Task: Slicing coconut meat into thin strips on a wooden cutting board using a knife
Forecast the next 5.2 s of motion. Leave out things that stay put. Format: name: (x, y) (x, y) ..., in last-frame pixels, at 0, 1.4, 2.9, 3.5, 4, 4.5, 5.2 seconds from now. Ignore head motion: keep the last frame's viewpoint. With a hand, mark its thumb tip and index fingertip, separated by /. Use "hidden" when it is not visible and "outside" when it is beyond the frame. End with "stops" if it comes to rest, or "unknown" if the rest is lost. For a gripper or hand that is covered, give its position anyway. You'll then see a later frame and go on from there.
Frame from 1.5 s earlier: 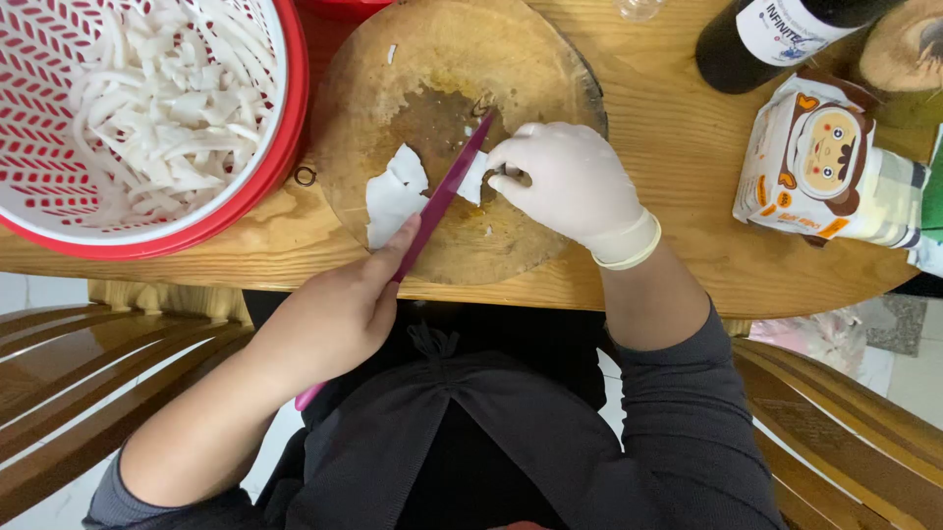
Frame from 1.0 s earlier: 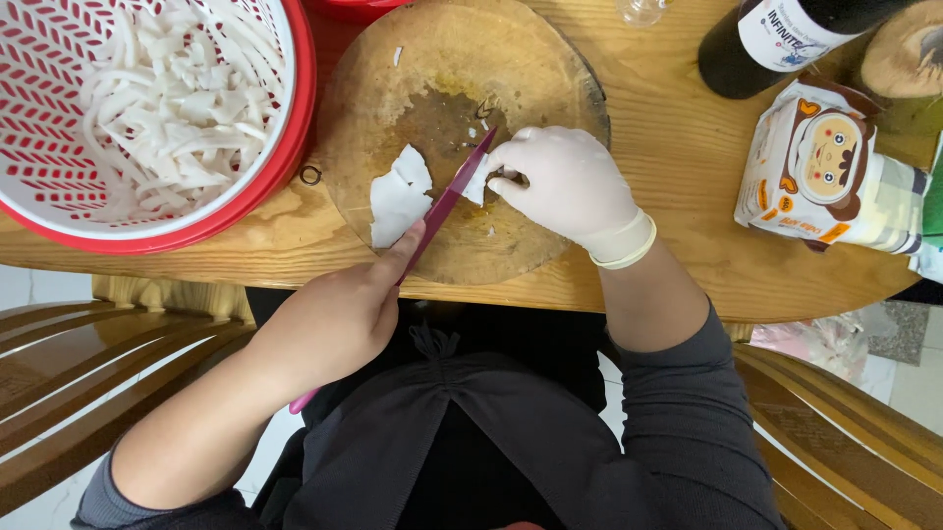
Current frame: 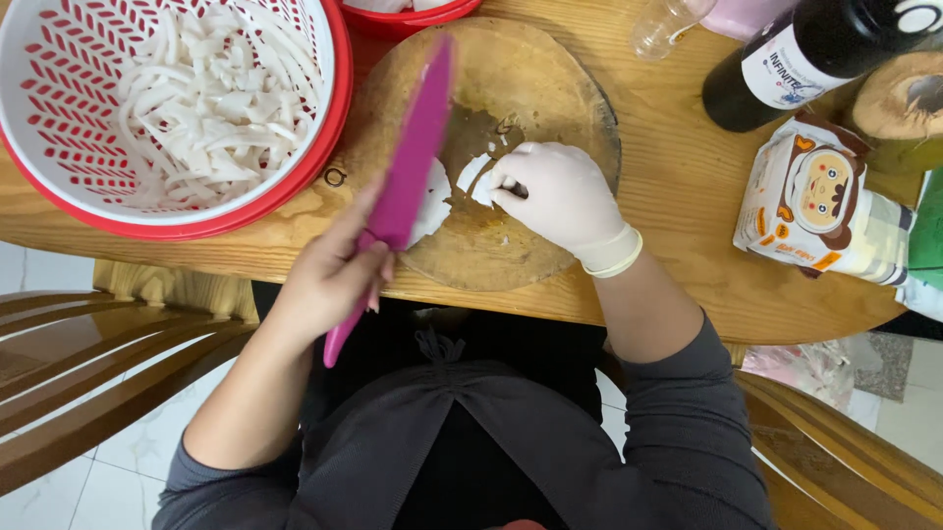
magenta kitchen knife: (395, 213) (362, 225) (366, 221) (360, 251) (373, 247) (379, 213) (379, 256)
small piece of coconut meat: (483, 185) hidden (464, 168) stops
flat piece of coconut meat: (433, 202) (401, 225) (404, 222) (404, 212) stops
left hand: (376, 252)/(381, 175) (351, 271)/(337, 201) (356, 269)/(345, 201) (352, 292)/(360, 228) (348, 312)/(361, 254) (360, 269)/(371, 207) (357, 312)/(370, 246)
right hand: (496, 199)/(498, 191) (426, 204)/(423, 185) (418, 269)/(413, 207) (414, 266)/(407, 225) (413, 264)/(414, 236) (415, 264)/(417, 241) (420, 242)/(421, 224)

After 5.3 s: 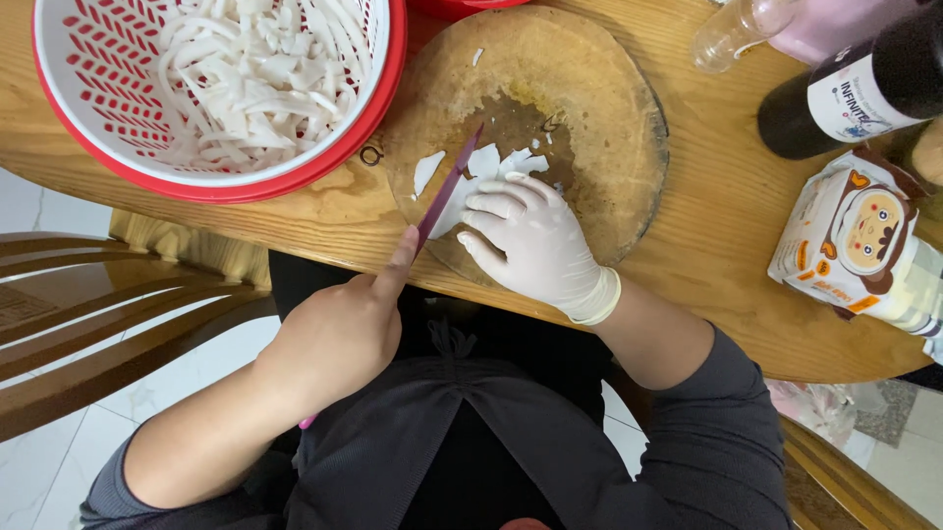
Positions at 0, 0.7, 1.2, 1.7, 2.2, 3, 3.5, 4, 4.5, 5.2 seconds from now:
magenta kitchen knife: (415, 247) (420, 232) (420, 212) (432, 238) (440, 228) (346, 335) (356, 280) (413, 239) (422, 227) (361, 253)
flat piece of coconut meat: (452, 205) (451, 204) (458, 202) (469, 192) (470, 190) (470, 190) (470, 190) (475, 190) (473, 189) (459, 186)
left hand: (387, 302)/(407, 236) (397, 285)/(415, 213) (402, 258)/(417, 189) (402, 288)/(429, 226) (408, 288)/(432, 225) (322, 362)/(360, 291) (330, 313)/(351, 240) (389, 263)/(419, 204) (408, 254)/(425, 198) (339, 278)/(351, 214)
right hand: (458, 234)/(461, 215) (456, 235)/(459, 216) (474, 211)/(476, 197) (486, 197)/(494, 180) (491, 194)/(498, 181) (548, 148)/(539, 130) (510, 173)/(502, 169) (506, 183)/(505, 167) (508, 178)/(506, 165) (515, 182)/(509, 129)

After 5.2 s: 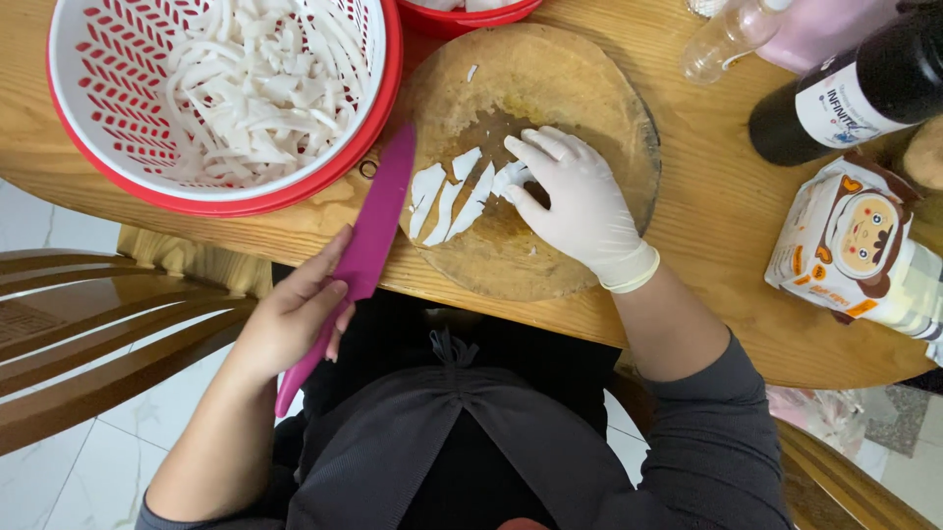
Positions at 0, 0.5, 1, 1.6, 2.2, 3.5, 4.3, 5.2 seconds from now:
magenta kitchen knife: (361, 265) (431, 269) (484, 275) (194, 140) (163, 102) (380, 250) (388, 258) (388, 260)
small piece of coconut meat: (508, 178) (507, 186) (528, 175) hidden hidden hidden hidden hidden
flat piece of coconut meat: (455, 199) (464, 195) (513, 211) (209, 35) hidden hidden hidden hidden
small coconut sliver: (423, 183) (423, 183) (423, 183) (423, 183) (423, 183) (411, 135) (425, 149) (428, 162)
left hand: (339, 290)/(351, 227) (408, 294)/(424, 234) (465, 298)/(478, 241) (198, 219)/(191, 99) (164, 211)/(173, 105) (362, 292)/(386, 247) (374, 300)/(398, 266) (371, 301)/(398, 267)
right hand: (510, 194)/(503, 143) (488, 217)/(493, 138) (546, 163)/(558, 111) (585, 134)/(593, 88) (552, 149)/(565, 94) (465, 213)/(465, 183) (444, 199)/(433, 173) (432, 168)/(438, 157)

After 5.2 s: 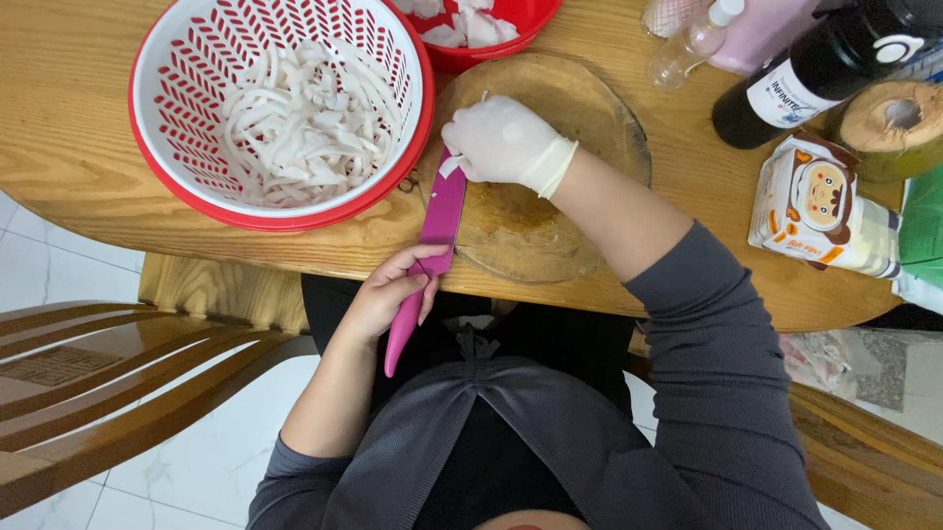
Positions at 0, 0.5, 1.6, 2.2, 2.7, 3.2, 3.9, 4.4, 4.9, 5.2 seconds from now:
magenta kitchen knife: (436, 244) (434, 233) (423, 197) (421, 195) (417, 195) (416, 199) (416, 214) (426, 217) (432, 212) (441, 207)
large jagged piece of coconut meat: outside outside outside outside outside outside (521, 112) (508, 185) (488, 178) (482, 184)
left hand: (424, 283)/(445, 250) (424, 263)/(447, 242) (406, 232)/(430, 214) (401, 228)/(425, 212) (401, 227)/(425, 211) (401, 230)/(425, 214) (399, 238)/(421, 207) (404, 237)/(428, 202) (421, 234)/(423, 171) (444, 232)/(446, 175)
right hand: (464, 163)/(468, 154) (470, 150)/(477, 145) outside (481, 12)/outside outside outside (501, 66)/(511, 76) (551, 166)/(549, 159) (489, 241)/(489, 171) (495, 239)/(507, 155)

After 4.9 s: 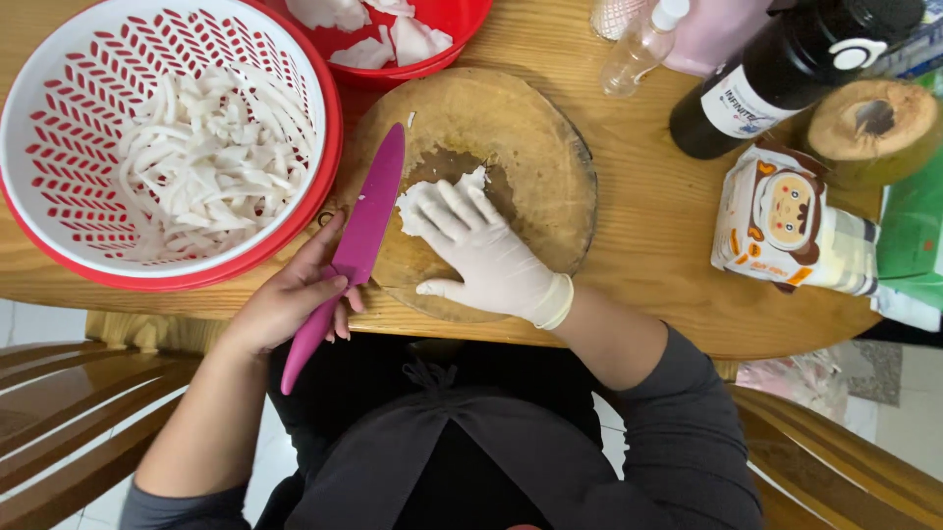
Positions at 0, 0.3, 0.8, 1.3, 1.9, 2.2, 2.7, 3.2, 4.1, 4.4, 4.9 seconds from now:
magenta kitchen knife: (354, 258) (357, 256) (372, 251) (369, 244) (382, 251) (384, 255) (385, 251) (385, 246) (405, 245) (395, 251) (415, 254)
large jagged piece of coconut meat: (435, 203) (434, 205) (432, 202) (430, 203) (434, 204) (439, 206) (438, 205) (446, 207) (447, 207) (450, 205) (456, 203)
left hand: (341, 284)/(341, 213) (359, 285)/(363, 220) (350, 297)/(366, 245) (364, 265)/(375, 220) (365, 281)/(385, 233) (359, 299)/(381, 244) (369, 280)/(393, 223) (369, 278)/(390, 226) (387, 283)/(404, 221) (379, 286)/(397, 228) (385, 305)/(410, 244)
right hand: (418, 287)/(413, 212) (429, 282)/(436, 190) (429, 277)/(440, 190) (429, 276)/(438, 191) (430, 276)/(446, 190) (429, 276)/(448, 190) (429, 277)/(454, 192) (432, 275)/(457, 196) (435, 275)/(458, 195) (436, 269)/(463, 198) (439, 267)/(464, 198)

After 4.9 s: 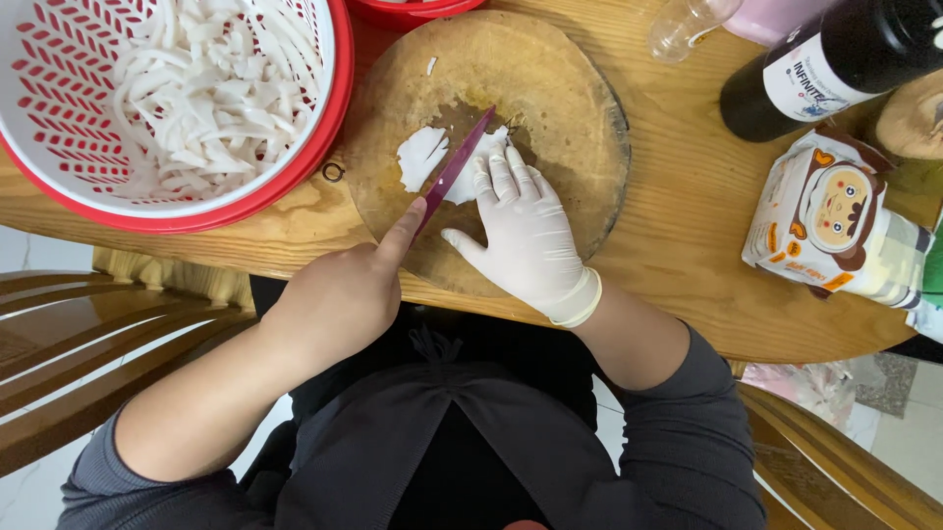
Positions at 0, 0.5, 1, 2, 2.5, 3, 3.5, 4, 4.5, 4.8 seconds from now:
magenta kitchen knife: (420, 222) (436, 198) (424, 211) (436, 203) (454, 218) (464, 195) (453, 200) (478, 202) (424, 216) (366, 223)
large jagged piece of coconut meat: (470, 169) (471, 170) (477, 165) (486, 163) (494, 170) (491, 169) (493, 169) (482, 161) (493, 165) (472, 161)
left hand: (383, 275)/(416, 211) (406, 244)/(433, 178) (406, 250)/(425, 190) (418, 227)/(433, 165) (434, 250)/(456, 187) (440, 233)/(464, 168) (433, 232)/(452, 166) (445, 256)/(471, 189) (417, 250)/(430, 175) (352, 256)/(356, 184)
right hand: (446, 237)/(479, 164) (451, 238)/(480, 165) (456, 231)/(487, 170) (462, 227)/(491, 175) (473, 222)/(498, 174) (472, 225)/(498, 173) (476, 223)/(502, 176) (479, 225)/(505, 177) (501, 208)/(505, 168) (513, 188)/(506, 166)

